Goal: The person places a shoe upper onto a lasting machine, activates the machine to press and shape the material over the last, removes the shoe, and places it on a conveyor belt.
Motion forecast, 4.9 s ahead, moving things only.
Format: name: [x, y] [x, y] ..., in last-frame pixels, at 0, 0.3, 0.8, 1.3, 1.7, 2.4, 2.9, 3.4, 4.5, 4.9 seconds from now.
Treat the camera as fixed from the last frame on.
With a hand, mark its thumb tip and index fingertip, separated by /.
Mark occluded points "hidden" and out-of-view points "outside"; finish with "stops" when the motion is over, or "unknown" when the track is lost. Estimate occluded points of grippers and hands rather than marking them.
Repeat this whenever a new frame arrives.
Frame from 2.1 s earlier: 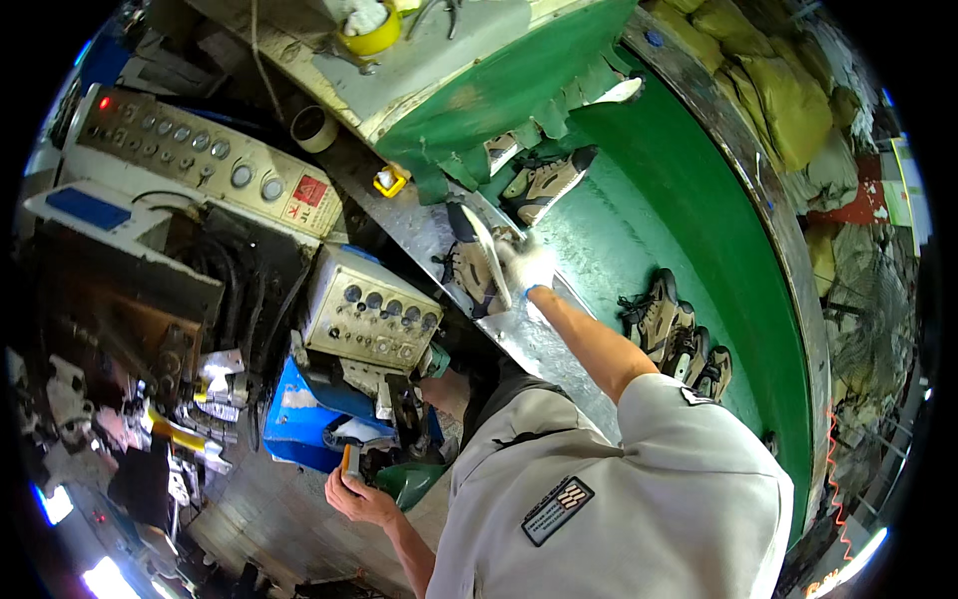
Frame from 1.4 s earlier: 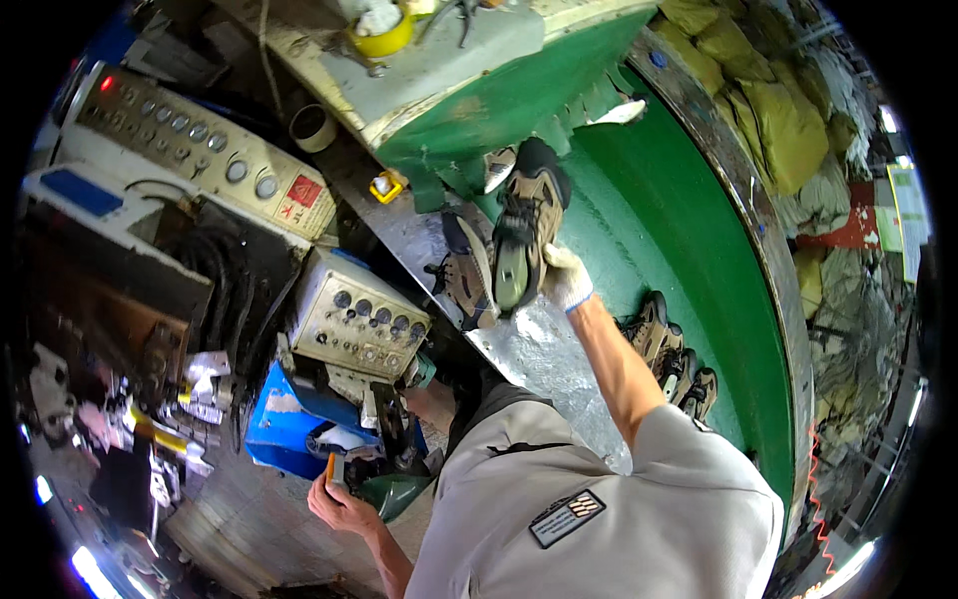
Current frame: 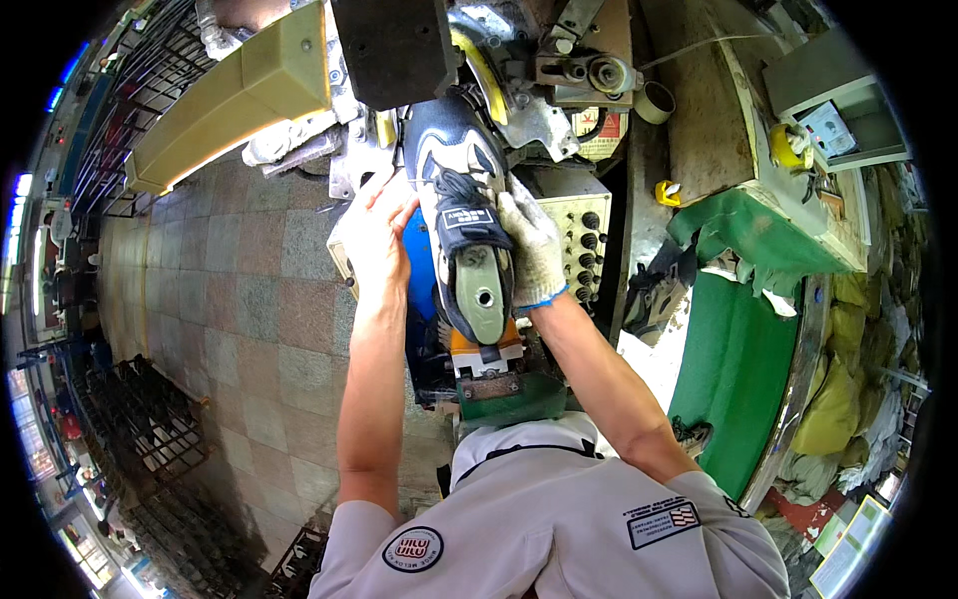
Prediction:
tan and black shoe on a last: [464, 217] [456, 214] [456, 213] [452, 222] [459, 220] [447, 253] [447, 253] [447, 253] hidden hidden
tan and black shoe on a last: hidden hidden hidden hidden hidden [461, 305] [408, 398] [549, 434] [680, 404] [680, 403]
left hand: [398, 189]/[387, 172] [410, 222]/[437, 217] [428, 223]/[450, 217] [432, 228]/[443, 217] [416, 233]/[434, 229] [470, 310]/[434, 296] [407, 384]/[386, 373] [602, 433]/[528, 348] [709, 337]/[700, 340] [708, 343]/[702, 342]
right hand: [502, 198]/[490, 173] [490, 200]/[479, 187] [491, 197]/[475, 197] [495, 197]/[473, 200] [517, 196]/[503, 195] [641, 299]/[623, 289] [623, 314]/[605, 290] [593, 332]/[526, 335] [718, 372]/[697, 335] [718, 373]/[701, 341]

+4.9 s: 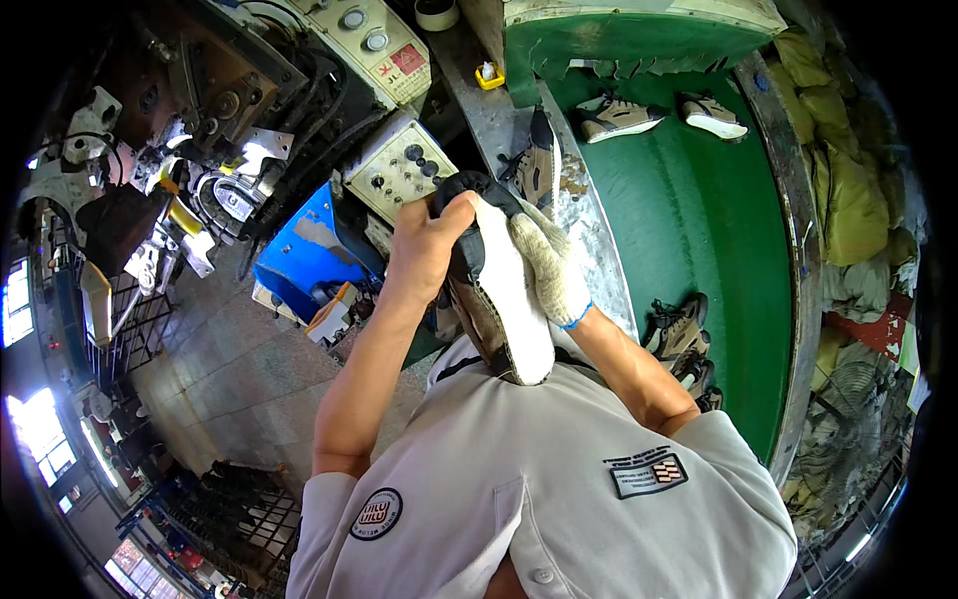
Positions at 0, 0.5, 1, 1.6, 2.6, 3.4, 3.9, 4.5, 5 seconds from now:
tan and black shoe on a last: [491, 279] [501, 283] [492, 282] [531, 282] [531, 277] [370, 346] [339, 381] [335, 403] [340, 428]
left hand: [468, 200]/[479, 200] [476, 176]/[505, 192] [494, 196]/[497, 201] [469, 212]/[451, 161] [561, 232]/[528, 150] [308, 331]/[284, 272] [270, 365]/[267, 336] [265, 407]/[275, 376] [276, 430]/[280, 401]
right hand: [515, 221]/[498, 197] [526, 237]/[517, 205] [488, 340]/[551, 237] [562, 329]/[523, 242] [526, 270]/[482, 249] [405, 374]/[352, 310] [357, 395]/[319, 341] [345, 412]/[314, 376] [353, 450]/[315, 408]

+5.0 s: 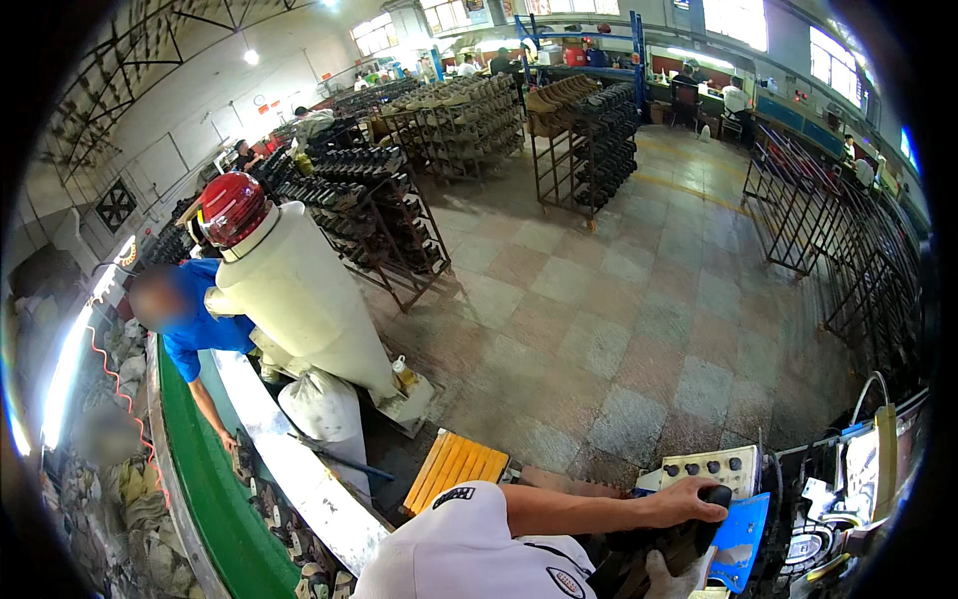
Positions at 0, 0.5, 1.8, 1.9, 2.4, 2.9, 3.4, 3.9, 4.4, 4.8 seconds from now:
tan and black shoe on a last: [666, 547] [669, 543] [716, 582] outside outside outside outside outside outside outside
left hand: [722, 516]/[720, 503] [720, 512]/[713, 495] [751, 586]/[760, 561] outside/[751, 597] outside outside outside outside outside outside
right hand: [651, 555]/[691, 532] [653, 551]/[694, 526] [687, 588]/[725, 576] outside outside outside outside outside outside outside

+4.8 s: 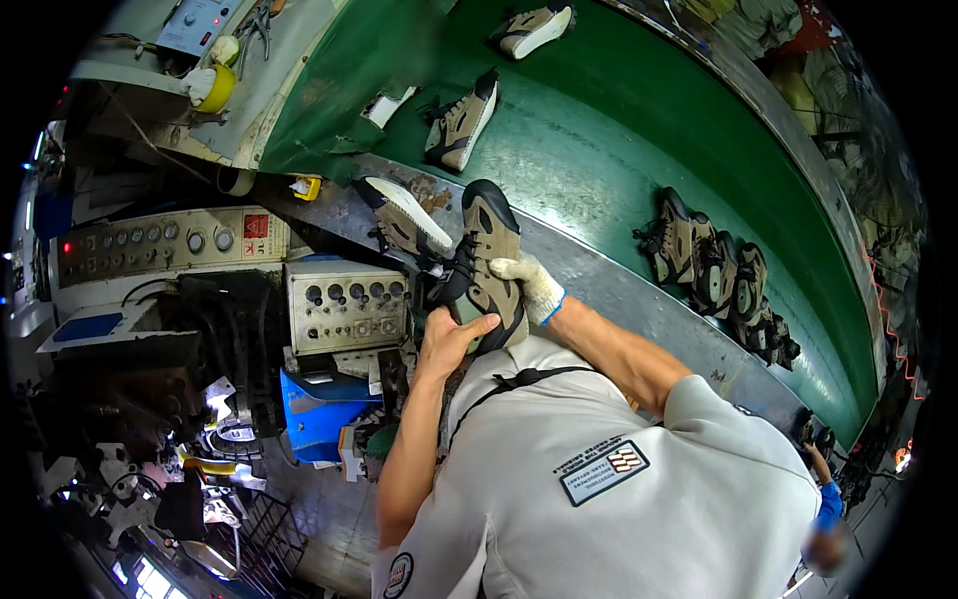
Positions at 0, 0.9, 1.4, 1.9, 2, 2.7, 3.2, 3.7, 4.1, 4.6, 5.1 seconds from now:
tan and black shoe on a last: [486, 267] [482, 251] [457, 271] stops
tan and black shoe on a last: [463, 124] [463, 124] [458, 120] [308, 304] [305, 358] [320, 462] [312, 477] [307, 447] [300, 434] [272, 442] [270, 444]
left hand: [496, 319]/[486, 306] [484, 307]/[460, 290] [459, 326]/[450, 318] [274, 381]/[249, 360] [259, 417]/[228, 392] [302, 483]/[293, 467] [266, 499]/[277, 466] [281, 459]/[283, 452] [277, 449]/[279, 441] [269, 465]/[261, 456] [272, 465]/[274, 446]
right hand: [495, 265]/[478, 251] [499, 153]/[518, 151] [454, 137]/[468, 111] [370, 284]/[308, 267] [360, 324]/[298, 323] [342, 417]/[299, 450] [360, 458]/[299, 441] [295, 431]/[292, 421] [285, 421]/[278, 403] [257, 434]/[250, 422] [264, 431]/[260, 424]

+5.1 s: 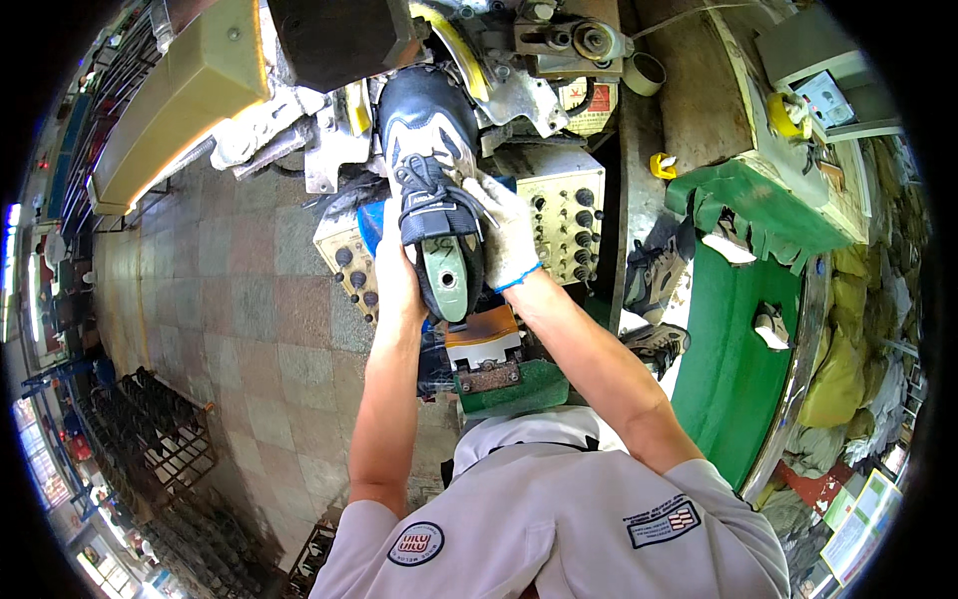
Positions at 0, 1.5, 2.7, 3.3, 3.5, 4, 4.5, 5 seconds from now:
tan and black shoe on a last: hidden hidden hidden hidden hidden [442, 298] [401, 374] [639, 387]
tan and black shoe on a last: [434, 195] [435, 196] [437, 193] [436, 204] [435, 205] [428, 237] stops
left hand: [388, 204]/[420, 198] [417, 219]/[432, 206] [418, 213]/[418, 186] [418, 217]/[428, 196] [403, 213]/[417, 204] [469, 305]/[428, 300] [395, 373]/[386, 351] [500, 316]/[501, 322]
right hand: [467, 184]/[454, 168] [472, 188]/[464, 183] [471, 190]/[464, 174] [476, 182]/[464, 183] [482, 178]/[476, 174] [622, 271]/[606, 257] [621, 292]/[603, 263] [662, 312]/[635, 263]

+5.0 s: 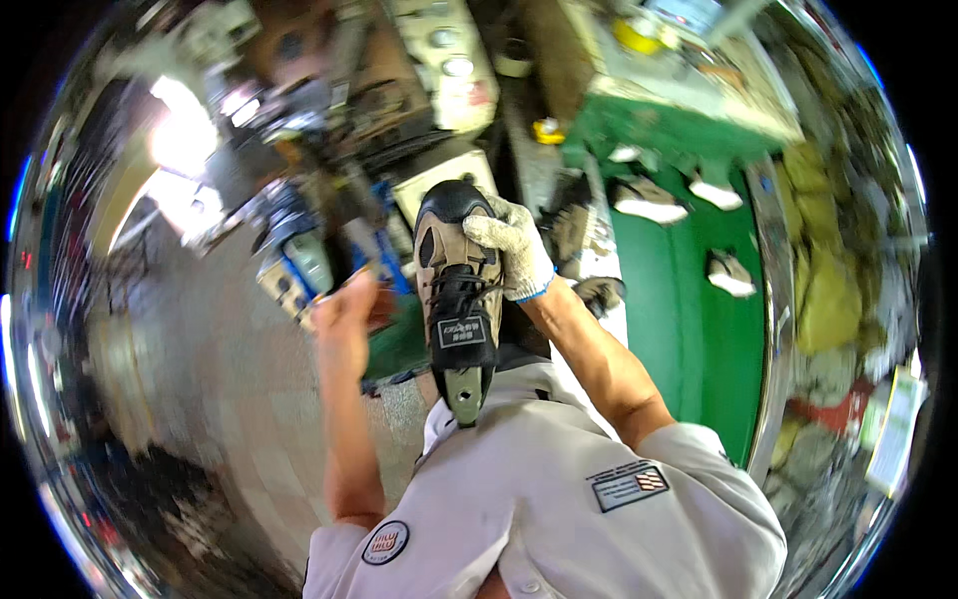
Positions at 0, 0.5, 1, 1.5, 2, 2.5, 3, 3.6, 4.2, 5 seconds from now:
tan and black shoe on a last: [460, 297] [666, 350] [687, 365] stops
tan and black shoe on a last: [292, 240] [292, 240] [292, 240] [292, 240] [292, 240] [292, 240] hidden hidden hidden [352, 305]
tan and black shoe on a last: [729, 273] [729, 273] [725, 278] [714, 257] [468, 233] [350, 231] [336, 215] [337, 217] [357, 215] [379, 198]
left hand: [360, 280]/[375, 290] [306, 223]/[291, 265] [290, 331]/[280, 347] [295, 274]/[294, 287] [414, 190]/[419, 190] [303, 233]/[293, 222] [306, 224]/[322, 210] [302, 226]/[325, 229] [320, 221]/[342, 223] [386, 309]/[355, 310]
right hand: [472, 228]/[448, 201] [673, 308]/[674, 319] [722, 267]/[716, 288] [711, 289]/[699, 266] [511, 217]/[480, 215] [363, 195]/[356, 188] [341, 185]/[337, 181] [342, 190]/[335, 187] [345, 180]/[342, 194] [508, 237]/[501, 234]

